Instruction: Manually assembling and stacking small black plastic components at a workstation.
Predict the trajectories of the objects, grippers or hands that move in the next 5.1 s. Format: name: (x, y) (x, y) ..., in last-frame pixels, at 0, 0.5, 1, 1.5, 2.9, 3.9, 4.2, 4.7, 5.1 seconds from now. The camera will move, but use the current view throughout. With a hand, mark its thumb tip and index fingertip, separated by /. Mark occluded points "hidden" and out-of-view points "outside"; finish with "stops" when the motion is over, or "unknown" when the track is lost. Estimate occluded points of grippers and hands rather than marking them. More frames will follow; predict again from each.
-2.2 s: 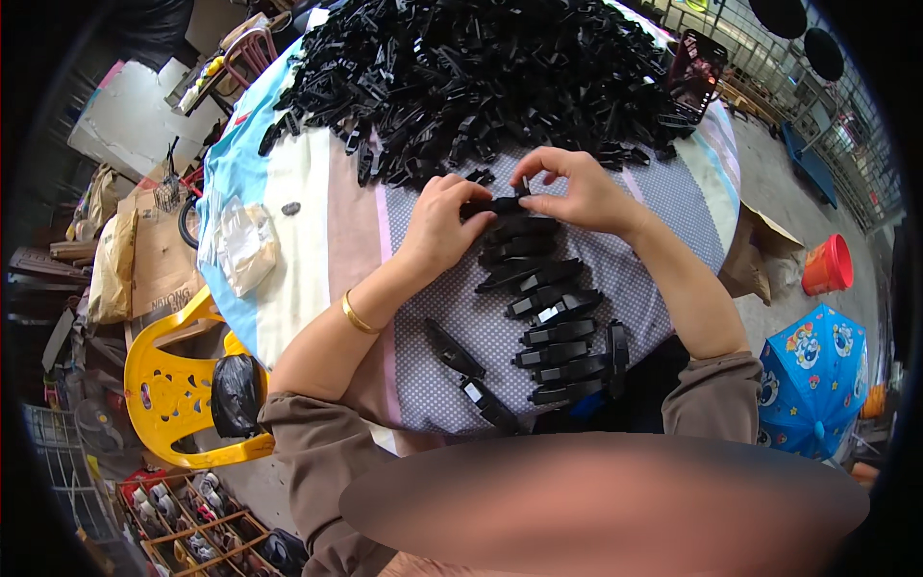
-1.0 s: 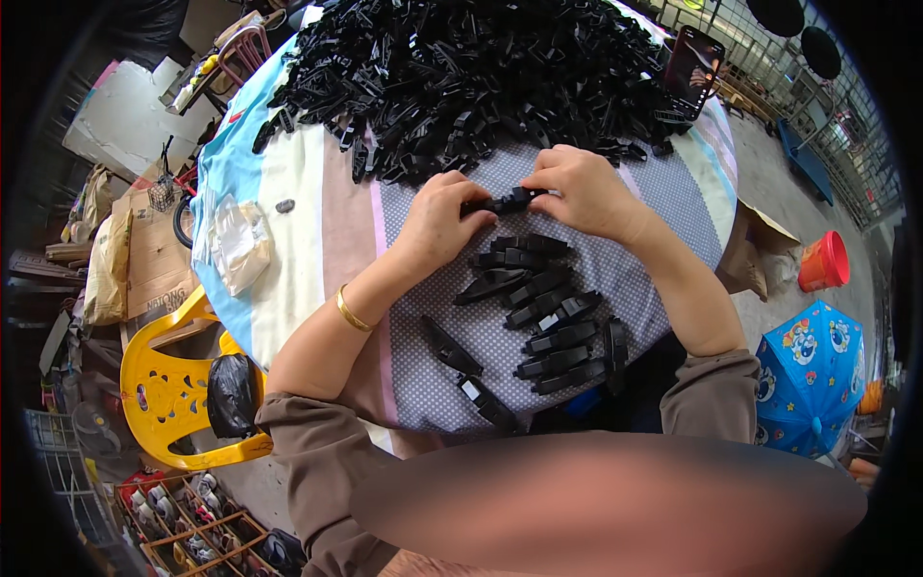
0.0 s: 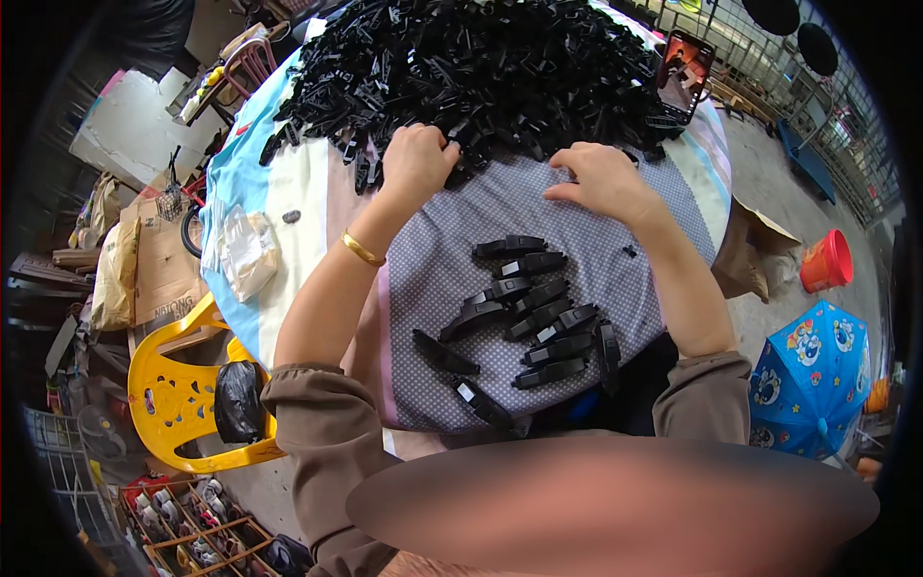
long black plastic shell: hidden (487, 225) (490, 211) (497, 206) (515, 246) (515, 246) hidden hidden hidden
long black plastic shell: hidden hidden hidden hidden (456, 177) (478, 211) (516, 231) stops
small black plastic clip: hidden hidden hidden hidden (513, 185) (503, 202) hidden hidden hidden
left hand: (452, 149)/(439, 150) (470, 205)/(471, 208) (473, 222)/(477, 206) (492, 221)/(488, 204) (437, 192)/(441, 171) (474, 223)/(471, 208) (492, 224)/(496, 208) (499, 191)/(488, 176) (467, 221)/(465, 193)
right hand: (549, 196)/(556, 168) (528, 195)/(514, 168) (542, 196)/(534, 178) (534, 207)/(524, 191) (524, 197)/(508, 180) (502, 214)/(490, 197) (510, 178)/(520, 168) (530, 154)/(526, 127) (510, 181)/(502, 170)

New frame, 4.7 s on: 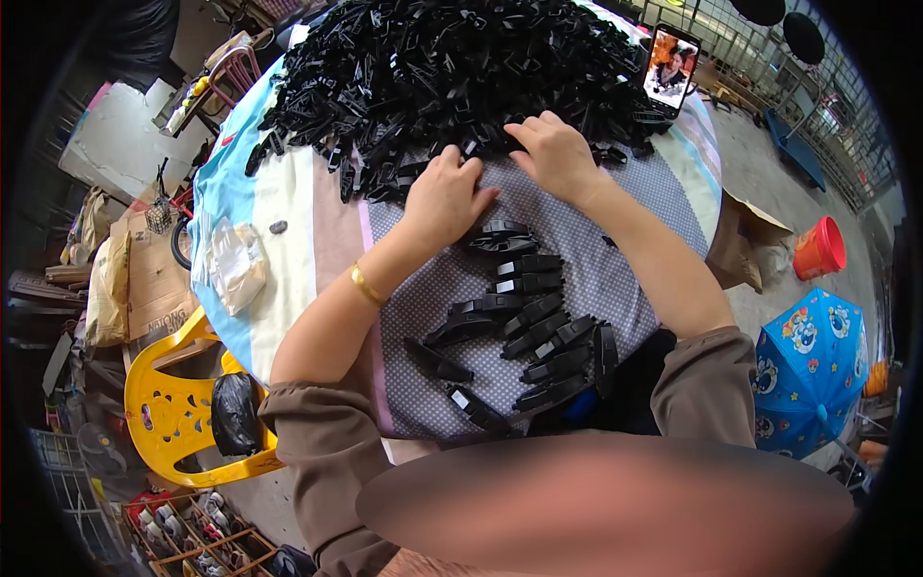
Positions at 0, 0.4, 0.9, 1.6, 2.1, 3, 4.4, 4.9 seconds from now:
long black plastic shell: hidden (462, 209) (448, 221) (471, 225) (469, 225) (479, 238) hidden hidden
small black plastic clip: hidden (482, 182) (481, 209) (482, 207) (489, 198) hidden hidden hidden
long black plastic shell: hidden hidden hidden hidden hidden hidden (489, 224) (474, 235)
small black plastic clip: hidden hidden hidden hidden hidden hidden (472, 165) (489, 186)
left hand: (484, 193)/(471, 178) (452, 226)/(449, 197) (435, 204)/(430, 186) (461, 235)/(458, 218) (462, 236)/(455, 219) (482, 247)/(472, 233) (476, 237)/(474, 218) (445, 209)/(442, 198)
right hand: (513, 155)/(509, 127) (494, 183)/(485, 172) (496, 216)/(486, 198) (492, 202)/(505, 200) (494, 204)/(487, 190) (474, 265)/(463, 244) (482, 170)/(472, 153) (487, 195)/(474, 175)

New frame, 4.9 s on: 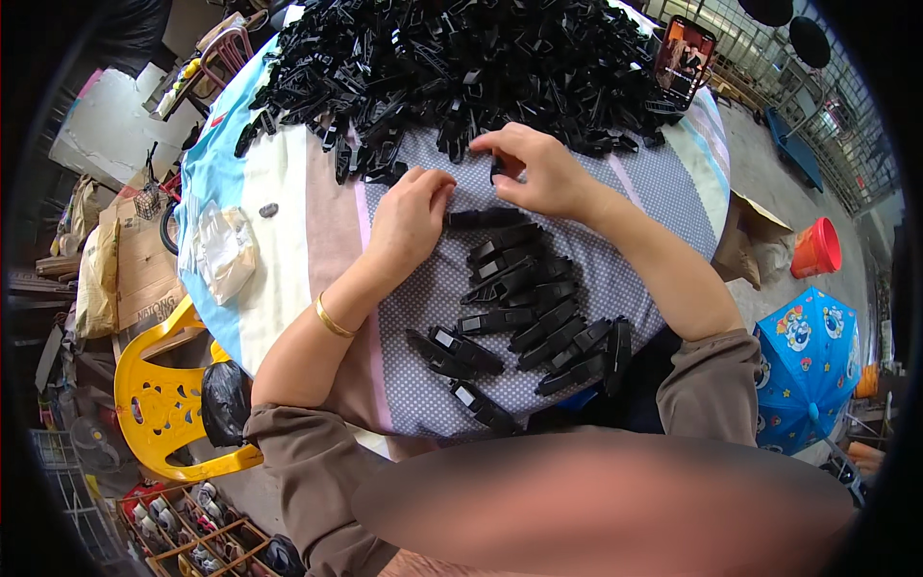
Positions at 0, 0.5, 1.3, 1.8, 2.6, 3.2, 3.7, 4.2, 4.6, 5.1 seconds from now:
long black plastic shell: (482, 219) (486, 212) (474, 206) (501, 225) (534, 264) stops
small black plastic clip: (499, 169) (515, 180) (508, 195) hidden hidden hidden hidden hidden hidden hidden
long black plastic shell: hidden hidden hidden hidden (486, 205) (464, 229) (479, 209) (474, 210) (490, 226) (495, 247)
small black plastic clip: hidden hidden hidden hidden hidden (501, 159) (491, 177) (512, 196) hidden hidden
left hand: (451, 191)/(448, 180) (477, 229)/(480, 204) (465, 220)/(456, 203) (494, 240)/(490, 222) (474, 211)/(477, 191) (458, 208)/(463, 184) (466, 224)/(458, 204) (466, 222)/(456, 205) (476, 226)/(470, 213) (399, 127)/(380, 105)
right hand: (496, 178)/(483, 157) (519, 192)/(510, 173) (510, 206)/(503, 186) (497, 194)/(497, 173) (507, 151)/(505, 128) (514, 166)/(497, 150) (487, 192)/(483, 170) (518, 207)/(515, 188) (510, 237)/(503, 212) (505, 161)/(506, 133)

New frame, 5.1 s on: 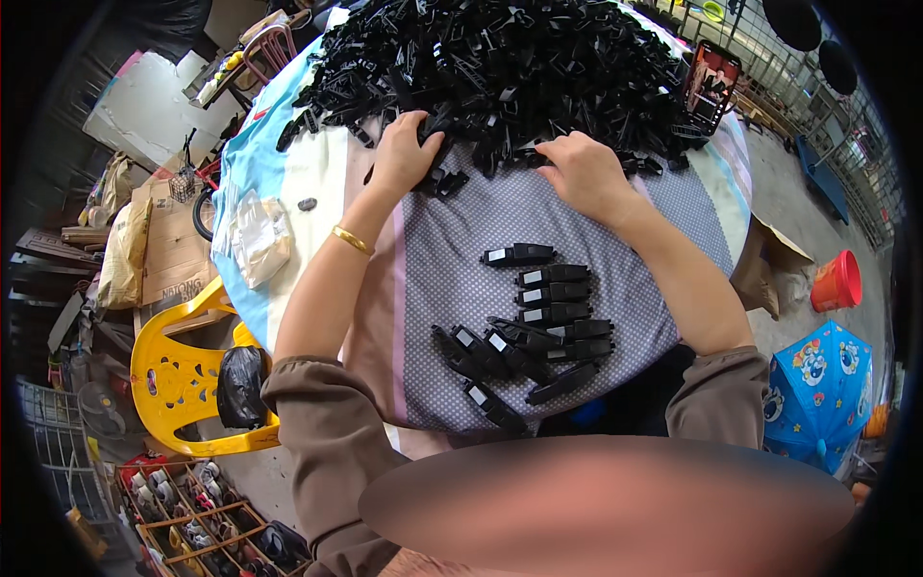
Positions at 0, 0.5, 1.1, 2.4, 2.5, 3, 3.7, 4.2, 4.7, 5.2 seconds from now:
long black plastic shell: (430, 130) (501, 204) (507, 216) (506, 216) (508, 217) (522, 245) stops
small black plastic clip: (534, 157) (546, 167) (571, 199) (548, 205) (545, 206) hidden hidden hidden hidden hidden
long black plastic shell: hidden hidden hidden hidden hidden hidden (457, 166) (492, 225) (508, 218) (522, 251)
small black plastic clip: hidden hidden (547, 155) (547, 155) (547, 155) (544, 151) (559, 195) (538, 226) (543, 207) hidden
left hand: (439, 136)/(422, 114) (477, 214)/(499, 196) (495, 232)/(499, 215) (499, 224)/(495, 206) (500, 227)/(496, 209) (451, 156)/(441, 143) (458, 176)/(447, 159) (485, 216)/(498, 208) (493, 231)/(492, 211) (486, 193)/(478, 179)
right hand: (537, 177)/(539, 149) (545, 174)/(547, 160) (573, 223)/(570, 201) (552, 218)/(544, 195) (549, 218)/(543, 200) (550, 155)/(544, 134) (558, 202)/(556, 182) (548, 231)/(535, 218) (552, 216)/(545, 201) (546, 249)/(539, 233)

